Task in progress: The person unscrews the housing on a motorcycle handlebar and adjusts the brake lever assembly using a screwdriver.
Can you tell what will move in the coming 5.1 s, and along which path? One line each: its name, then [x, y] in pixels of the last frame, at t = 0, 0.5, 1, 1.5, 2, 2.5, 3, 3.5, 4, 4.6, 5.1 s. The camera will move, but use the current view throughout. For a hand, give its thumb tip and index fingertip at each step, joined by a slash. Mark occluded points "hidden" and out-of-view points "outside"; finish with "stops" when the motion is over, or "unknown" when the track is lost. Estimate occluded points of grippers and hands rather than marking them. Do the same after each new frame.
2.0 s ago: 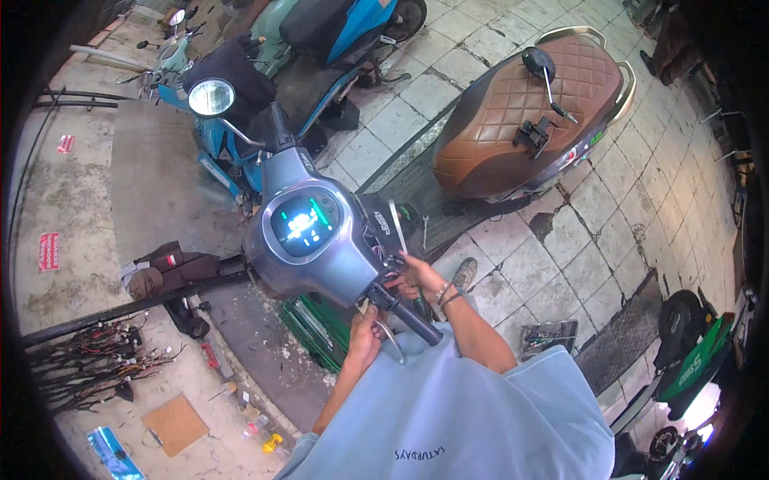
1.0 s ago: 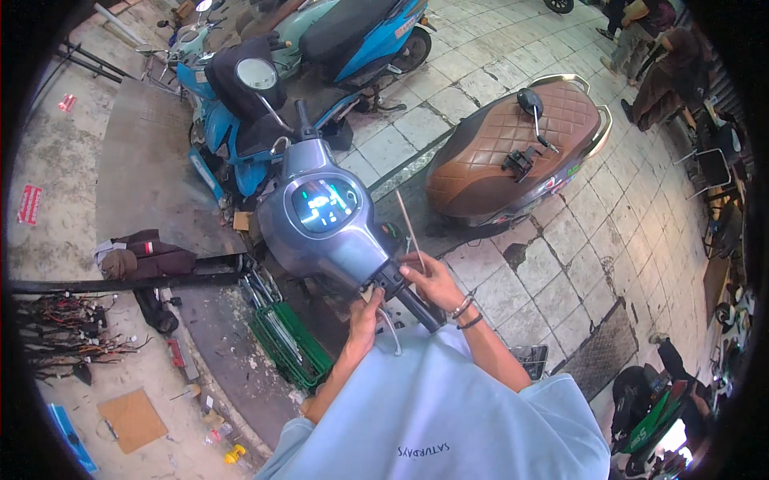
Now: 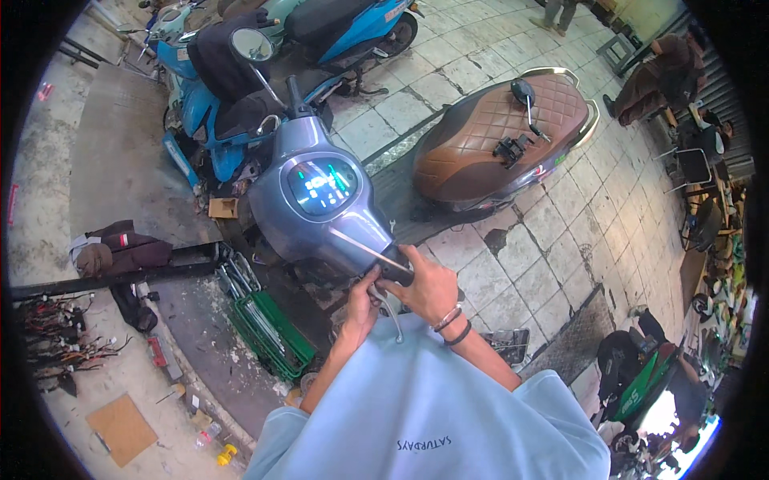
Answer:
long screwdriver with green and black handle: [382, 257] [399, 244] [383, 260] [373, 256] [364, 256] [366, 255] [360, 256] [361, 256] [356, 265] [359, 261] [372, 255]
left hand: [374, 266]/[379, 267] [381, 265]/[386, 265] [376, 269]/[387, 268] [358, 288]/[355, 297] [380, 263]/[411, 239] [379, 259]/[402, 241] [396, 249]/[405, 233] [385, 265]/[396, 235] [387, 263]/[394, 237] [406, 250]/[398, 233] [390, 261]/[397, 235]
right hand: [385, 283]/[401, 245] [388, 279]/[404, 250] [387, 280]/[405, 247] [387, 275]/[403, 245] [388, 277]/[411, 257] [388, 278]/[414, 261] stops

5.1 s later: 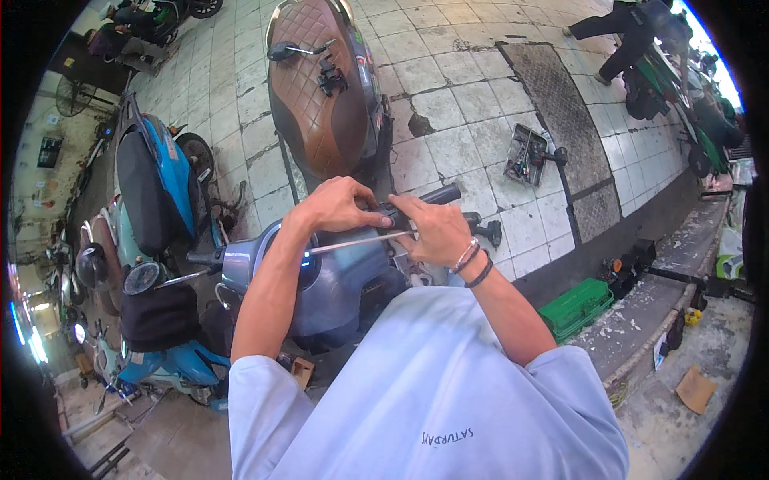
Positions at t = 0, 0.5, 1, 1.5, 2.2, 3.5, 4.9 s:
long screwdriver with green and black handle: [375, 239] [374, 255] [377, 262] [374, 268] [372, 255] [379, 244] [373, 203]
black handlebar switch housing: [390, 216] [391, 220] [390, 219] [385, 224] [391, 234] [403, 226] [404, 222]
left hand: [385, 223]/[365, 209] [384, 216]/[366, 212] [384, 214]/[368, 208] [388, 204]/[386, 220] [396, 224]/[377, 232] [398, 230]/[388, 233] [400, 214]/[403, 230]
right hand: [399, 233]/[395, 197] [397, 234]/[398, 200] [397, 234]/[399, 202] [396, 236]/[398, 205] [400, 244]/[413, 231] [398, 242]/[418, 214] [405, 222]/[392, 221]

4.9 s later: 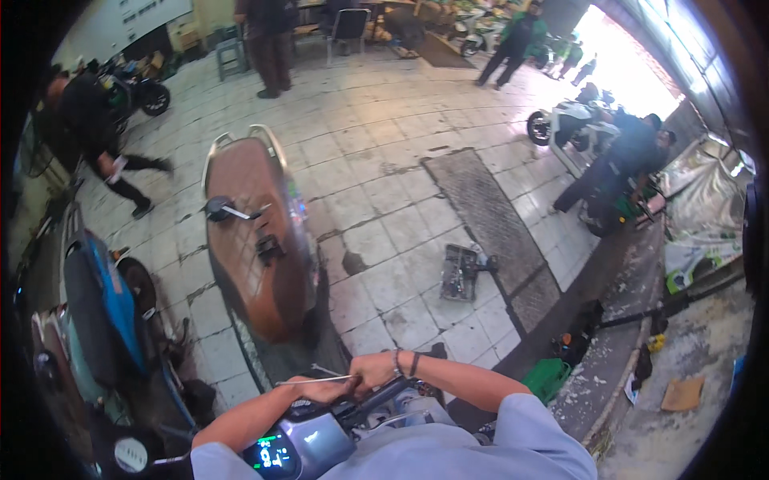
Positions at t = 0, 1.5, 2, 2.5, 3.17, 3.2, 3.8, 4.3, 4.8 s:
long screwdriver with green and black handle: [327, 379] [365, 371] [366, 376] [369, 382] [378, 407] [379, 407] [380, 409] [425, 407] [401, 440]
black handlebar switch housing: [358, 391] [364, 410] [367, 409] [359, 408] [355, 403] [356, 404] [357, 405] [354, 404] [350, 399]
left hand: [353, 386]/[358, 393] [361, 425]/[372, 417] [359, 423]/[371, 416] [354, 420]/[367, 414] [348, 417]/[362, 408] [348, 418]/[362, 408] [350, 420]/[362, 408] [348, 418]/[361, 405] [345, 411]/[356, 401]
right hand: [360, 394]/[348, 392] [366, 403]/[359, 405] [373, 412]/[366, 413] [364, 420]/[361, 421] [356, 408]/[347, 408] [357, 407]/[348, 409] [357, 412]/[349, 412] [407, 413]/[397, 403] [389, 423]/[393, 419]

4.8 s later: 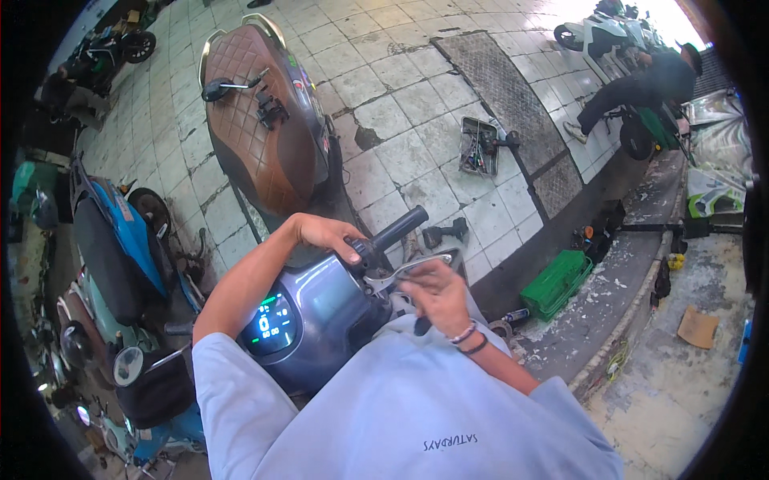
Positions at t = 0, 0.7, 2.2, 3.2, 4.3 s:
long screwdriver with green and black handle: [422, 300] [419, 266] [439, 310] [423, 320] [406, 324]
right hand: [408, 278]/[412, 273] [369, 276]/[373, 272] [470, 353]/[466, 330] [458, 354]/[451, 338] [432, 355]/[425, 329]

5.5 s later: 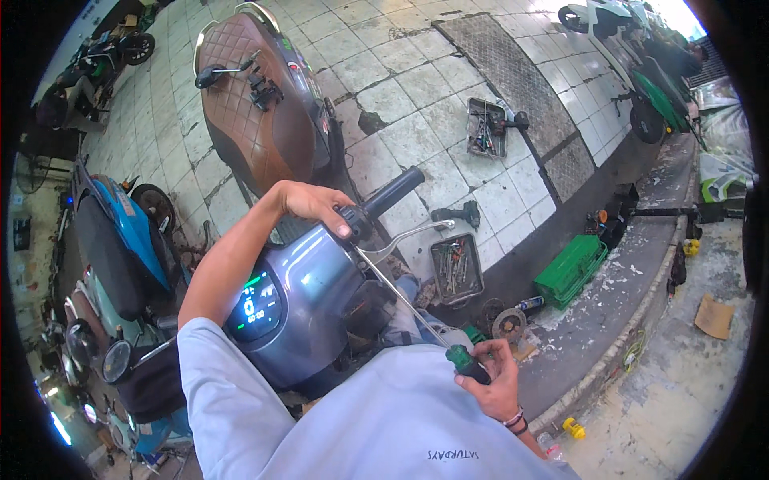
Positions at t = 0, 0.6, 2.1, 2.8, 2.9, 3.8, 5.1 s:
long screwdriver with green and black handle: [421, 317] [420, 315] [422, 314] [418, 314] [420, 315] [438, 308] [465, 325]
small silver wrench: hidden hidden hidden hidden hidden [402, 251] [402, 269]
left hand: [346, 234]/[359, 229] [344, 231]/[361, 229] [345, 232]/[361, 229] [340, 238]/[359, 232] [340, 238]/[359, 231] [303, 198]/[303, 170] [398, 289]/[392, 262]
right hand: [454, 377]/[474, 346] [477, 354]/[471, 347] [491, 347]/[469, 355] [484, 336]/[461, 354] [478, 340]/[456, 358] [494, 336]/[482, 337] [526, 336]/[511, 351]

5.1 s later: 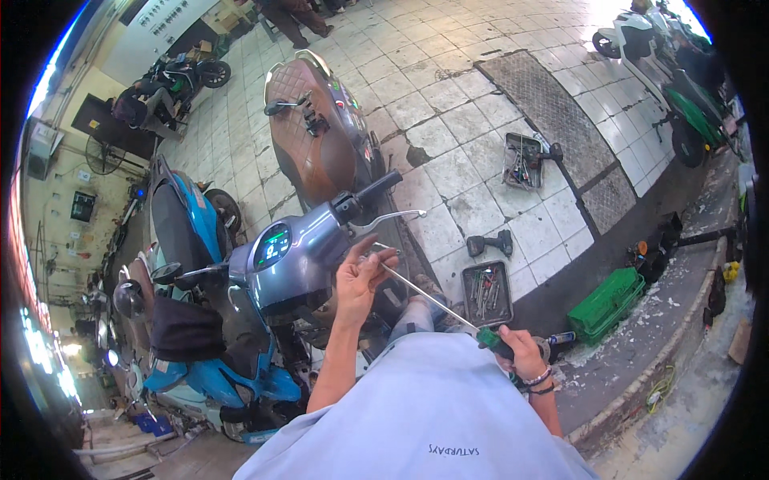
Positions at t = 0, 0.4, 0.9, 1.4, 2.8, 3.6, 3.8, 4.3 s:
long screwdriver with green and black handle: [442, 307] [424, 295] [413, 278] [410, 276] [435, 288] [503, 246] [492, 201] [324, 187]
right hand: [501, 327]/[488, 344] [459, 316]/[452, 325] [446, 296]/[442, 298] [445, 294]/[442, 296] [469, 300]/[462, 308] [501, 279]/[500, 280] [477, 236]/[476, 242] [365, 212]/[356, 189]

